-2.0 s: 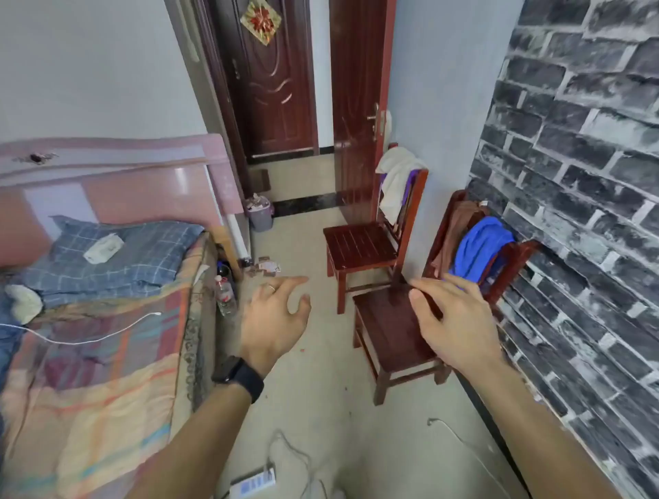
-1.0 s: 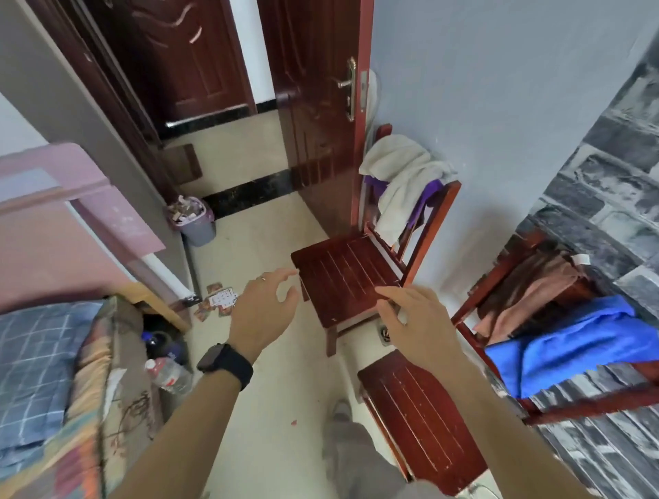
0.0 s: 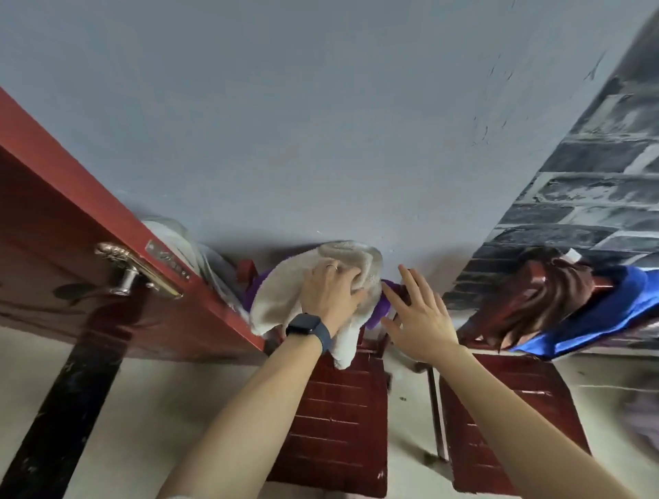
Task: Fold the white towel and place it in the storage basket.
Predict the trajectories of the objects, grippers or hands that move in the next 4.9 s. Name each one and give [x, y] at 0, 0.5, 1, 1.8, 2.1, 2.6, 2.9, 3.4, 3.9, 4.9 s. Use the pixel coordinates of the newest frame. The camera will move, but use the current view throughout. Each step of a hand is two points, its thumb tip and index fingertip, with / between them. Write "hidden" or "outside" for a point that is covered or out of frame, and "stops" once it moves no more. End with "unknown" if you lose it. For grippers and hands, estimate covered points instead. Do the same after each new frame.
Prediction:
white towel: [314, 283] [333, 284] [341, 459] outside outside [313, 479] [315, 452] outside [319, 440] [332, 391]
left hand: [365, 288]/[355, 279] [313, 246]/[315, 232] [360, 474]/[335, 383] outside/[347, 477] [273, 487]/[291, 469] [207, 464]/[220, 468] [200, 455]/[213, 440] outside [263, 394]/[260, 388] [285, 424]/[280, 423]
right hand: [382, 316]/[385, 281] [386, 296]/[394, 275] [382, 429]/[377, 438] outside outside [423, 474]/[430, 475] [417, 479]/[428, 453] outside [379, 407]/[380, 402] [370, 442]/[376, 445]

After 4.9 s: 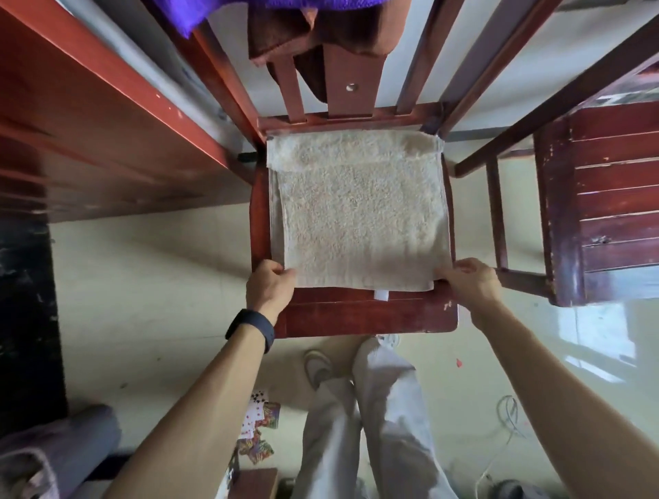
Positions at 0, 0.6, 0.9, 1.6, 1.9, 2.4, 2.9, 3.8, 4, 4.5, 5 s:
white towel: [357, 211] [352, 212] [357, 210] [352, 214] [350, 212] [387, 293] [436, 490] [396, 256] [384, 166] [354, 287] [355, 265]
left hand: [293, 266]/[284, 267] [271, 259]/[268, 260] [264, 239]/[266, 239] [287, 264]/[277, 262] [272, 263]/[261, 262] [211, 287]/[220, 282] [118, 483]/[102, 473] [145, 176]/[127, 176] [161, 211]/[162, 209] [266, 376]/[264, 376] [278, 243]/[274, 253]
right hand: [436, 269]/[445, 271] [424, 282]/[426, 288] [456, 276]/[450, 280] [409, 291]/[419, 293] [425, 280]/[435, 284] [580, 286]/[590, 273] outside outside [657, 156]/[633, 139] [472, 372]/[463, 363] [454, 252]/[454, 254]

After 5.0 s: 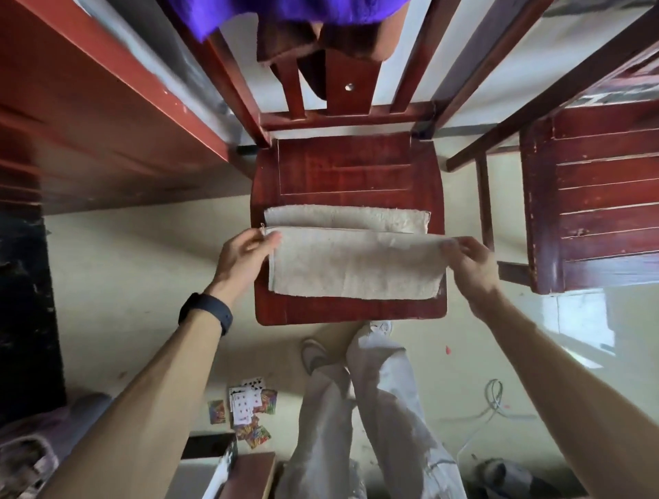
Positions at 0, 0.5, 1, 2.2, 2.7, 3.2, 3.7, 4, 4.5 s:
white towel: [353, 255] [351, 246] [350, 243] [365, 234] [359, 267] [362, 291] [365, 265] [363, 262] [362, 260]
left hand: [281, 235]/[276, 244] [274, 207]/[272, 212] [286, 213]/[266, 202] [328, 291]/[317, 290] [332, 325]/[309, 330] [314, 354]/[333, 328] [334, 238]/[319, 260] [327, 222]/[323, 241] [328, 216]/[313, 232]
right hand: [445, 243]/[445, 245] [427, 208]/[426, 215] [423, 210]/[435, 213] [393, 301]/[406, 301] [392, 325]/[406, 328] [417, 354]/[399, 334] [405, 244]/[402, 262] [405, 226]/[398, 246] [402, 218]/[402, 243]

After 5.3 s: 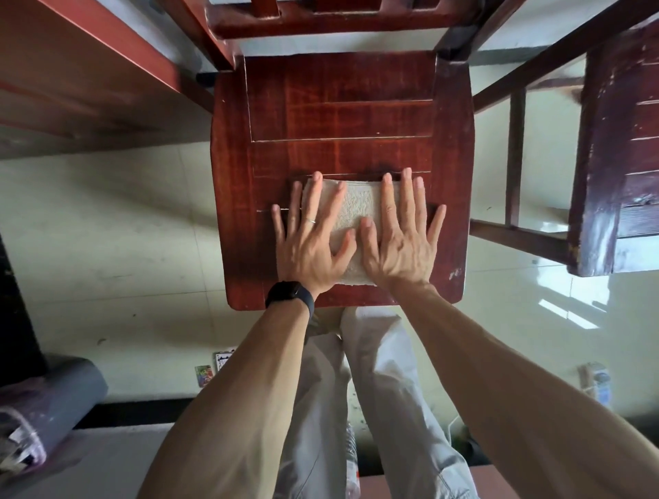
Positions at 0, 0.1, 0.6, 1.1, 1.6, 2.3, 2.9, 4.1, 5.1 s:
white towel: [356, 228] [359, 228] [361, 237] [384, 267] hidden hidden hidden outside outside
left hand: [348, 232]/[336, 187] [350, 234]/[340, 189] [323, 222]/[308, 219] [337, 261]/[327, 232] unknown
right hand: [369, 217]/[391, 179] [375, 214]/[404, 179] [401, 227]/[401, 231] [443, 264]/[440, 239] unknown

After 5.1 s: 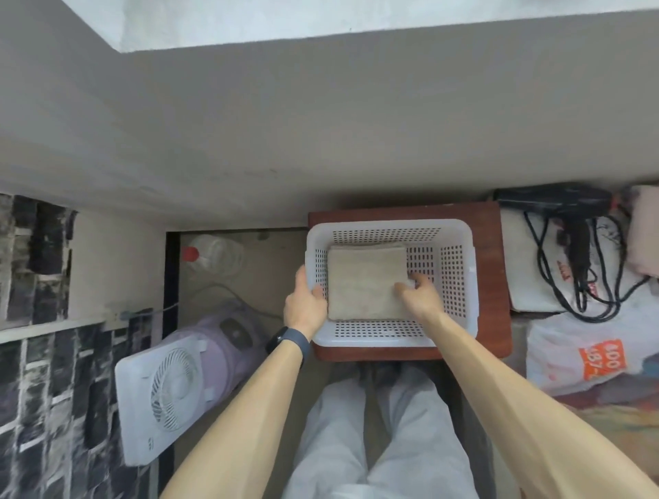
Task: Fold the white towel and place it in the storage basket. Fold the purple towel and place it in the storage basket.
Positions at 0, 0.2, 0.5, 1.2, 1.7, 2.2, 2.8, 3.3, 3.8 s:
left hand: [316, 286]/[308, 263] [319, 286]/[305, 261] [365, 297]/[366, 259] [369, 280]/[360, 245] [325, 264]/[319, 233] [192, 317]/[173, 282] outside outside outside
right hand: [398, 283]/[406, 273] [389, 289]/[401, 275] [388, 285]/[399, 255] [382, 282]/[384, 249] [411, 270]/[404, 253] [309, 272]/[290, 248] outside outside outside

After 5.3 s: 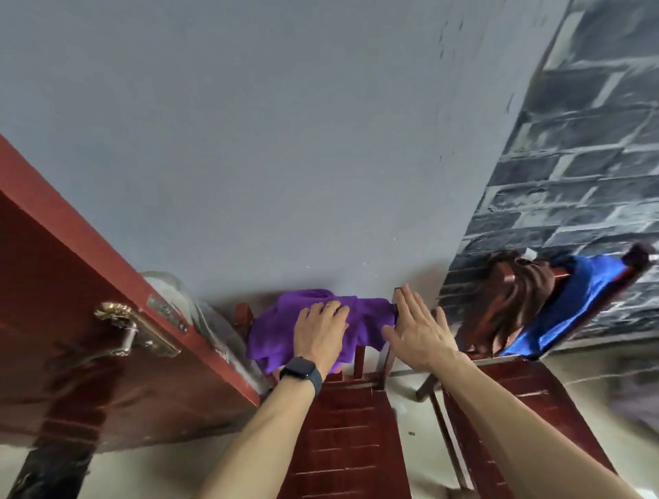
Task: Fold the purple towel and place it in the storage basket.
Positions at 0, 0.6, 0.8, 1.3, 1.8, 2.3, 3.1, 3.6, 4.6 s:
purple towel: [314, 327] [305, 287] [272, 331] outside outside outside outside outside outside
left hand: [346, 325]/[344, 309] [230, 191]/[239, 184] [234, 179]/[246, 166] [272, 419]/[299, 406] [281, 395]/[290, 390] outside outside [337, 484]/outside outside
right hand: [385, 323]/[400, 287] [377, 309]/[398, 291] [369, 334]/[393, 286] [354, 459]/[354, 439] outside/[347, 487] [346, 488]/outside [447, 464]/[435, 451] [449, 468]/[434, 458] [472, 466]/[462, 484]

